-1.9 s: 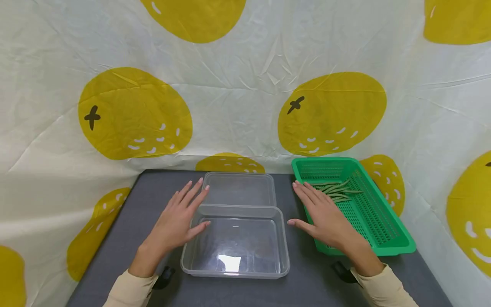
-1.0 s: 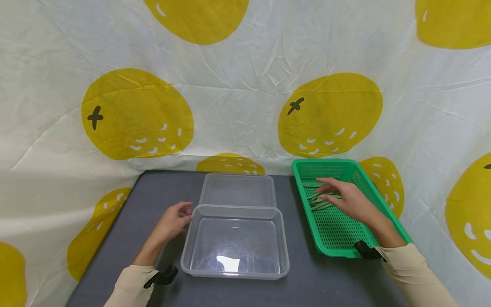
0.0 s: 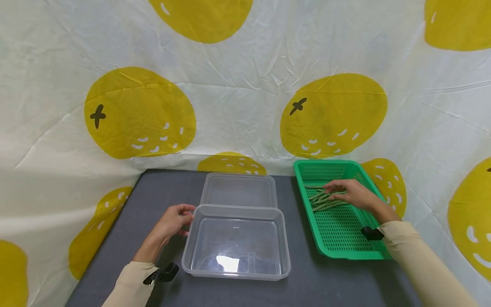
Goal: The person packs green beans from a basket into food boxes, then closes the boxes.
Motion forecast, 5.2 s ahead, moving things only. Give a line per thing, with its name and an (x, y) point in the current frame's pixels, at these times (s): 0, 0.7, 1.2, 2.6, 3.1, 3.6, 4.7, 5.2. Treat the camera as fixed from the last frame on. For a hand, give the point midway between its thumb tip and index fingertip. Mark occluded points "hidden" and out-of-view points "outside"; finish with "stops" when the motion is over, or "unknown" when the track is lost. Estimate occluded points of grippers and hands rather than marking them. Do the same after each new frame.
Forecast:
green bean: hidden hidden (327, 197) (328, 197) (326, 194) (324, 188) (303, 194) (294, 196)
right hand: (333, 195) (339, 196) (341, 197) (344, 198) (341, 193) (340, 190) (320, 195) (310, 199)

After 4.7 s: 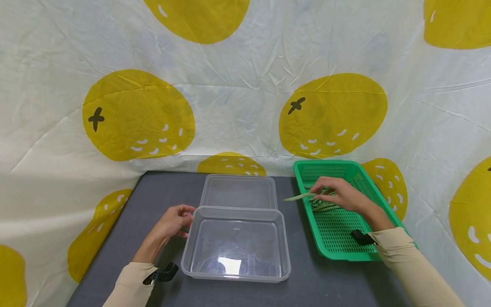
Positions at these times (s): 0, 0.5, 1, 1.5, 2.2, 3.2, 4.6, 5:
green bean: (302, 196) (293, 198) (284, 202) (274, 206) (258, 216) (246, 245) stops
right hand: (319, 197) (310, 201) (300, 206) (291, 209) (275, 218) (276, 218) (324, 195) (330, 197)

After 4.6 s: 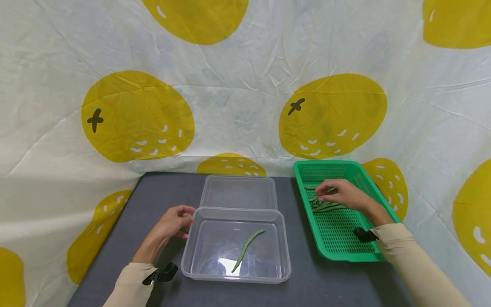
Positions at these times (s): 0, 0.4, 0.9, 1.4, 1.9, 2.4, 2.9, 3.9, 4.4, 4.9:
green bean: hidden hidden hidden (330, 207) (330, 208) (330, 208) (329, 204) (325, 194) (317, 194) (305, 199)
right hand: (324, 197) (330, 200) (336, 204) (340, 206) (341, 208) (341, 209) (342, 205) (344, 199) (333, 198) (321, 202)

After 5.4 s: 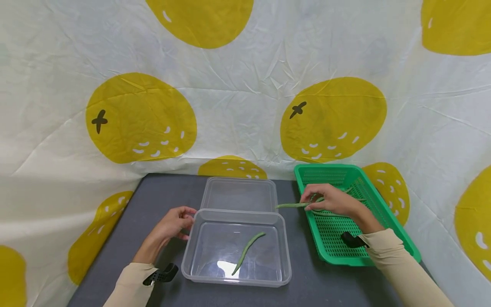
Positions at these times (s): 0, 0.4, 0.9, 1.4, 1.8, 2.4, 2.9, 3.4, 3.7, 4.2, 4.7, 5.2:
green bean: (295, 205) (285, 208) (273, 214) (260, 222) (249, 247) stops
right hand: (310, 208) (301, 211) (290, 217) (278, 224) (272, 226) (289, 219) (305, 211) (320, 206) (328, 204) (335, 210) (341, 211) (341, 214)

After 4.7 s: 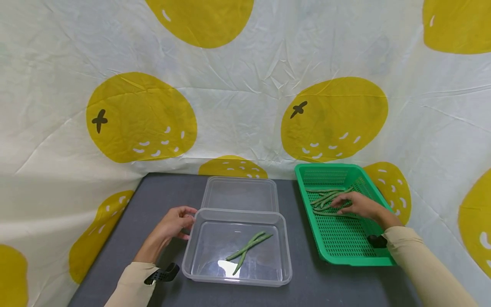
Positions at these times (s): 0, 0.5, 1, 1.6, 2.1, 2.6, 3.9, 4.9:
green bean: (336, 215) (336, 215) (336, 216) (336, 217) (335, 213) (333, 208) (313, 206) (291, 212)
right hand: (341, 211) (341, 213) (343, 217) (344, 219) (344, 216) (342, 211) (323, 210) (300, 218)

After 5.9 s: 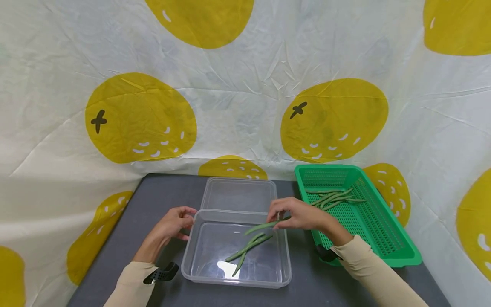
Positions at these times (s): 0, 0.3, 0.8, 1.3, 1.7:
green bean: (266, 225) (260, 227) (260, 263) stops
right hand: (277, 229) (270, 231) (282, 223) (305, 210) (318, 201)

